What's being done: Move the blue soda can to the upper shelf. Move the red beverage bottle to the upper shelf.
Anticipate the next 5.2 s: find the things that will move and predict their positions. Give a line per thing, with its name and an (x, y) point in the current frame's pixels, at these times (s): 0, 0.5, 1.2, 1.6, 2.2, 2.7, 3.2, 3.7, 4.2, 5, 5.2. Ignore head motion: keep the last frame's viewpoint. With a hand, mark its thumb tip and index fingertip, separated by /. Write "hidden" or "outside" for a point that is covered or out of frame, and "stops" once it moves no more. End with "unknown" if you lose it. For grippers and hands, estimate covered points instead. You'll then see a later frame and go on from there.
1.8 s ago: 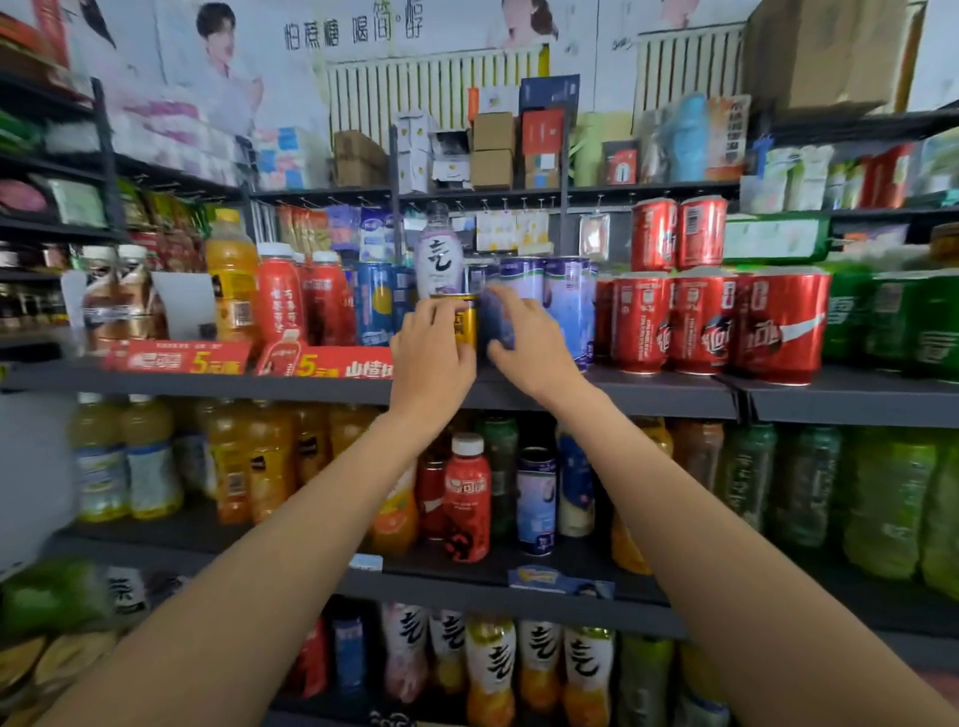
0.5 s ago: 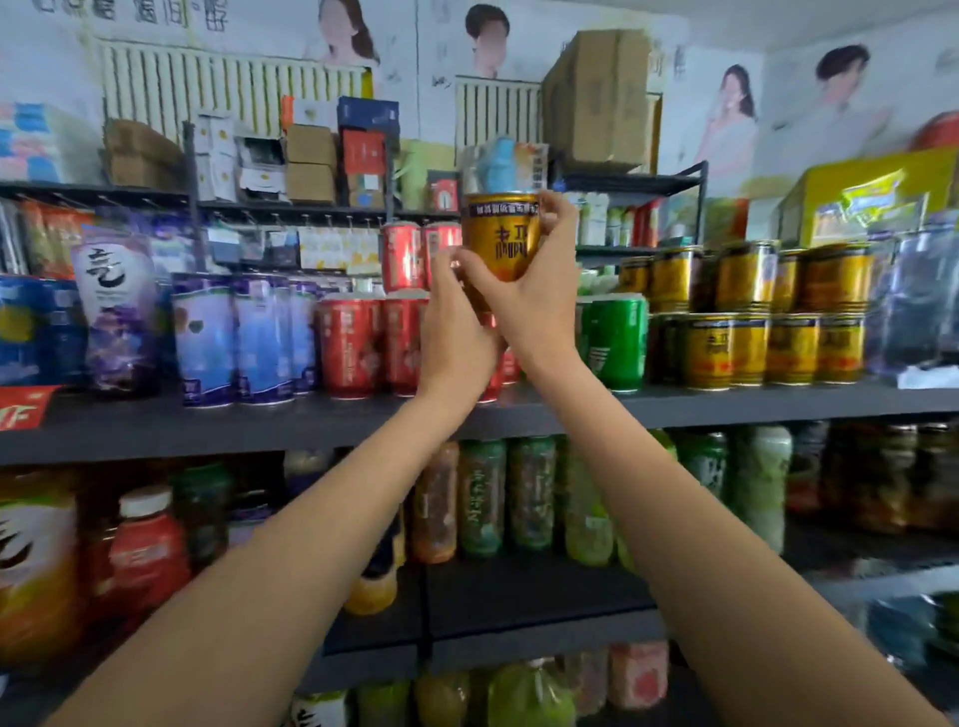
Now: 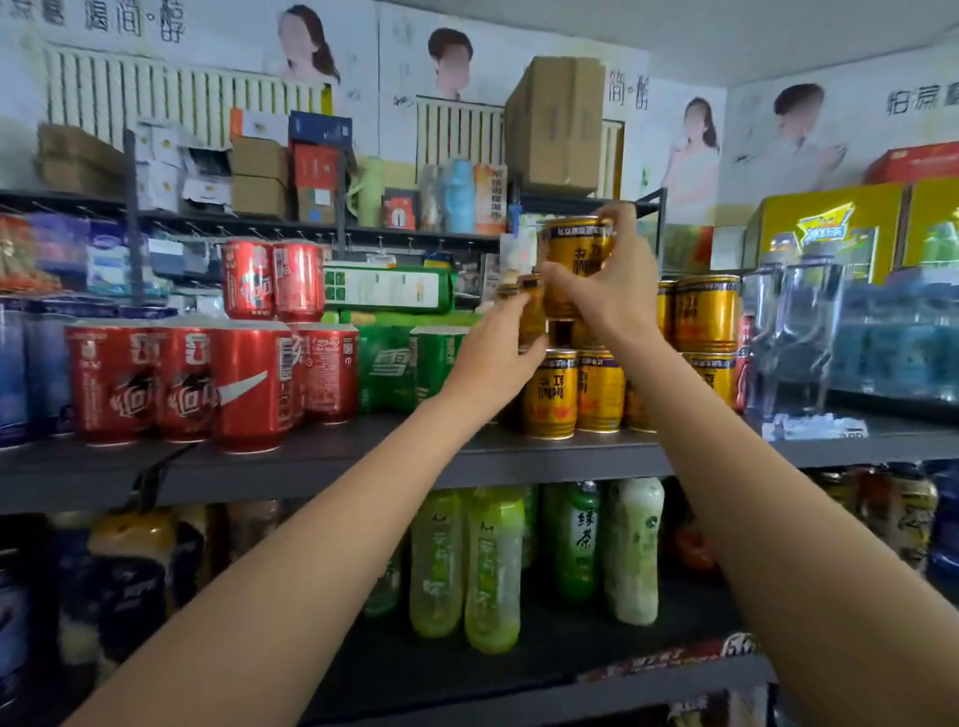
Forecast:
gold drink can: (575, 265) (677, 285) (657, 312) (653, 319) (653, 319) (653, 319) (653, 319) (653, 319) hidden hidden hidden
light blue and white can: (10, 630) (10, 630) (10, 630) (10, 630) (10, 630) (10, 630) (10, 630) (10, 630) (10, 630) outside outside
left hand: (546, 332)/(531, 286) (627, 317)/(563, 289) (620, 322)/(568, 291) (611, 302)/(571, 260) (338, 478)/(352, 434) (343, 597)/(365, 552) (549, 603)/(561, 570) (397, 665)/(399, 607) outside outside outside
right hand: (540, 258)/(593, 211) (645, 279)/(692, 245) (635, 305)/(669, 261) (636, 294)/(646, 250) (375, 450)/(366, 418) (407, 582)/(407, 552) (598, 588)/(588, 565) (454, 584)/(438, 558) outside outside outside

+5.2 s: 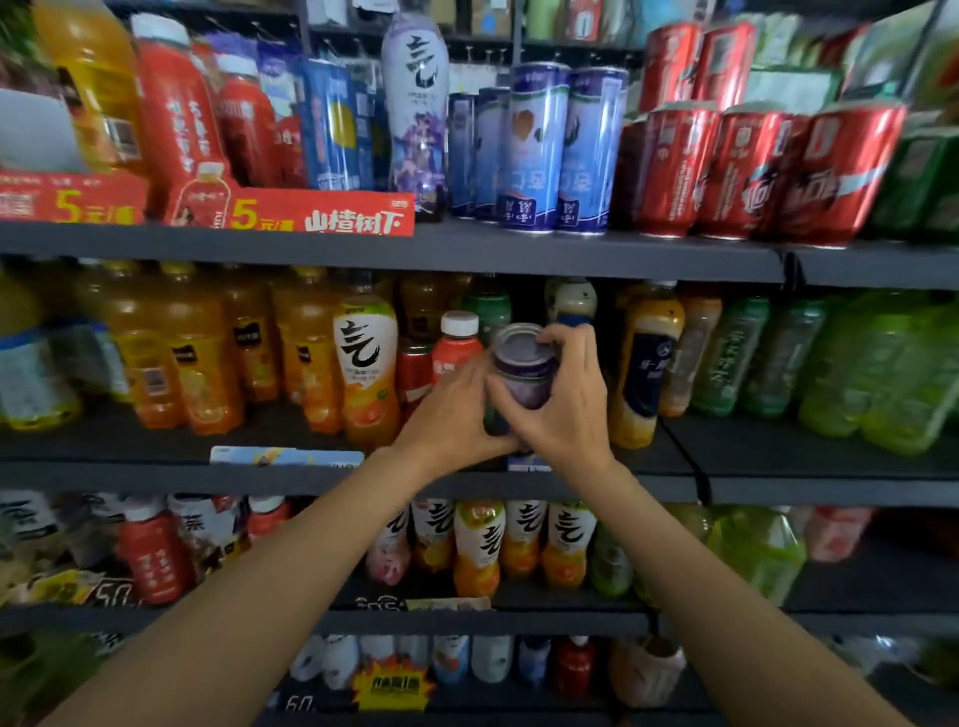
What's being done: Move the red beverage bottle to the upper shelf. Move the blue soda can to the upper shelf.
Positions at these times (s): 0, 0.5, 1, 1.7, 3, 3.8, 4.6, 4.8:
light blue and white can: (521, 382) (444, 68) (466, 146) (491, 152) stops
dark blue soda can: (325, 542) (325, 542) (325, 542) (325, 542) (320, 533) (343, 80) (350, 108) (338, 120)
left hand: (531, 429)/(517, 348) (471, 134)/(442, 91) (402, 106)/(401, 58) (356, 101)/(367, 63) (226, 588)/(253, 528) (392, 140)/(393, 103) (316, 131)/(309, 43) (285, 144)/(315, 42)
right hand: (491, 370)/(535, 335) (385, 30)/outside (416, 88)/(473, 22) (399, 37)/(421, 21) (294, 540)/(327, 527) (284, 53)/outside (304, 90)/(357, 23) (293, 111)/(349, 49)

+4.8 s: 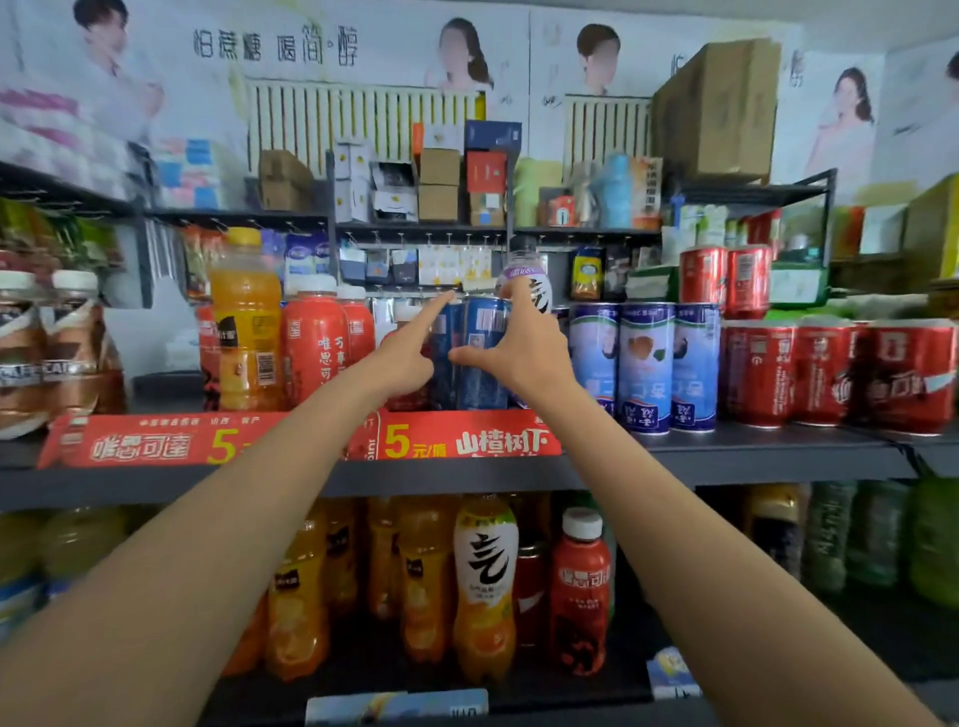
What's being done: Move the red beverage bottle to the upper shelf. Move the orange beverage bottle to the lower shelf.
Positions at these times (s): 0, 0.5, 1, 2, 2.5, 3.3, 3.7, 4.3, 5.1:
red bottle with white cap: outside outside outside outside outside (2, 254) (132, 350) (175, 351) (170, 346)
orange juice bottle with yellow cap: (247, 322) (247, 322) (247, 322) (247, 322) (247, 322) (247, 322) (247, 322) (247, 333) (145, 505)
left hand: (420, 367)/(451, 288) (411, 293)/(421, 251) (431, 439)/(445, 399) outside outside (72, 264)/(45, 215) (180, 348)/(147, 321) (201, 352)/(165, 319) (95, 651)/(175, 512)
right hand: (448, 349)/(493, 298) (498, 273)/(516, 259) (483, 373)/(471, 358) outside outside/(173, 709) outside (130, 321)/(138, 270) (198, 309)/(234, 218) (35, 518)/(86, 320)

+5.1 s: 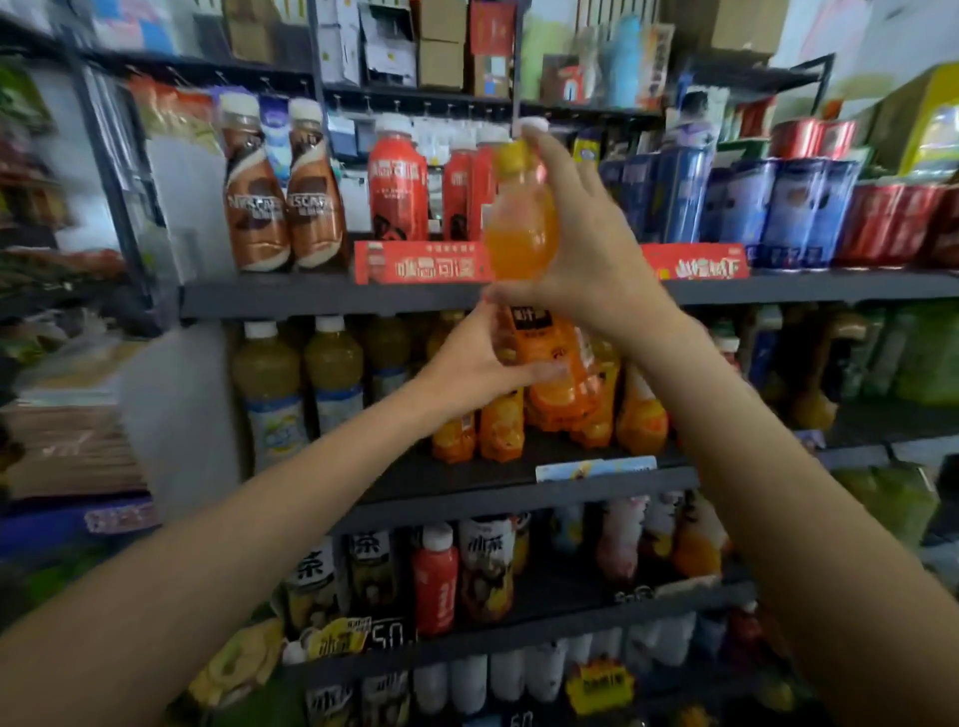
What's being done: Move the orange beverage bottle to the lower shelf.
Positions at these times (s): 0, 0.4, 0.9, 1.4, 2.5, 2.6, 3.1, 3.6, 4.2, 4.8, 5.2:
orange juice bottle with yellow cap: (539, 288) (470, 393) (480, 401) (483, 399) (492, 397) (493, 397) (489, 396) (492, 397) (494, 397) (508, 389) (498, 384)
orange juice bottle with yellow cap: (453, 412) (453, 412) (453, 412) (453, 412) (453, 412) (453, 412) (463, 369) (461, 378) (461, 375) (457, 385) (448, 383)
orange juice bottle with yellow cap: (502, 420) (502, 420) (502, 420) (502, 420) (538, 369) stops
left hand: (581, 367)/(542, 299) (482, 444)/(456, 385) (488, 454)/(453, 390) (488, 458)/(466, 392) (497, 464)/(486, 396) (498, 465)/(487, 399) (497, 463)/(471, 386) (453, 426)/(454, 378) (469, 420)/(460, 380) (473, 413)/(448, 383) (460, 412)/(434, 384)
right hand: (482, 291)/(526, 124) (435, 398)/(486, 330) (448, 401)/(495, 330) (456, 433)/(504, 400) (469, 435)/(504, 401) (468, 438)/(499, 407) (469, 437)/(485, 411) (470, 433)/(492, 401) (468, 435)/(494, 403) (490, 422)/(528, 398) (480, 417)/(521, 384)

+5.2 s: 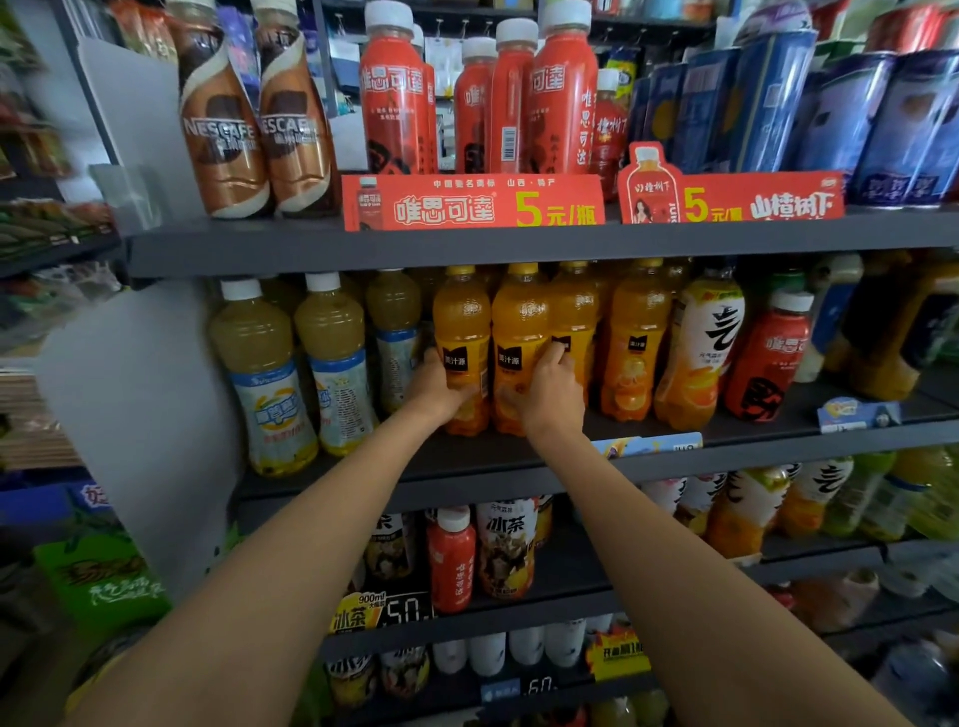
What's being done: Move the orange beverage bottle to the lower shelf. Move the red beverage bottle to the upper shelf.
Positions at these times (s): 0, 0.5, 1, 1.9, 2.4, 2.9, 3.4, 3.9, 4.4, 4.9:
orange juice bottle with yellow cap: (572, 333) (573, 333) (570, 357) stops
orange juice bottle with yellow cap: (635, 342) (635, 342) (638, 339) (622, 335) (616, 345) stops
orange soda bottle with white label: (700, 348) (700, 348) (700, 348) (700, 348) (700, 337) (802, 353) (648, 558) (610, 510) stops
left hand: (477, 383)/(447, 349) (476, 383)/(444, 355) (554, 387)/(552, 350) (578, 401)/(570, 360) (642, 399)/(647, 366) (651, 449)/(652, 419) (623, 627)/(602, 560) (592, 564)/(576, 505) (504, 572)/(490, 569) (484, 583)/(446, 539)
right hand: (500, 388)/(547, 350) (496, 382)/(544, 347) (642, 378)/(655, 372) (624, 373)/(646, 379) (670, 355)/(718, 338) (743, 385)/(804, 343) (614, 579)/(658, 547) (591, 517)/(621, 505) (526, 572)/(540, 571) (463, 602)/(480, 567)

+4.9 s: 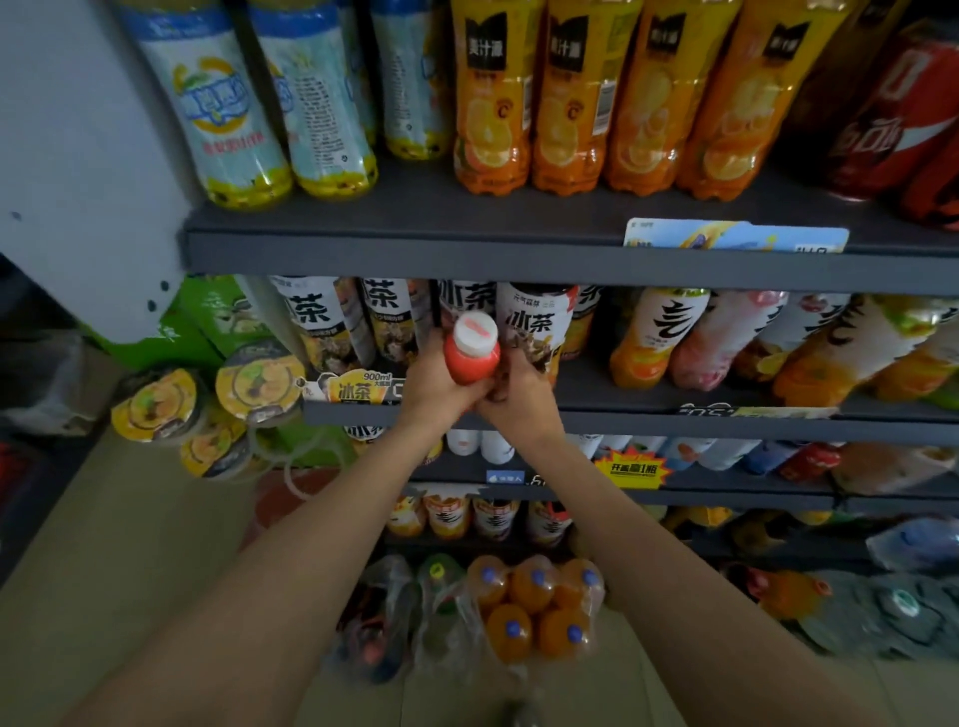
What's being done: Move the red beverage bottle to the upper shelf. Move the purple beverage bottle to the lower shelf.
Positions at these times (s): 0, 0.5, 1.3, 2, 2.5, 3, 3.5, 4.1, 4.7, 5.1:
red bottle with white cap: (470, 354) (432, 168) hidden hidden outside outside stops
left hand: (495, 380)/(459, 330) (493, 195)/(453, 103) unknown
right hand: (469, 395)/(494, 365) (382, 209)/(459, 147) outside unknown

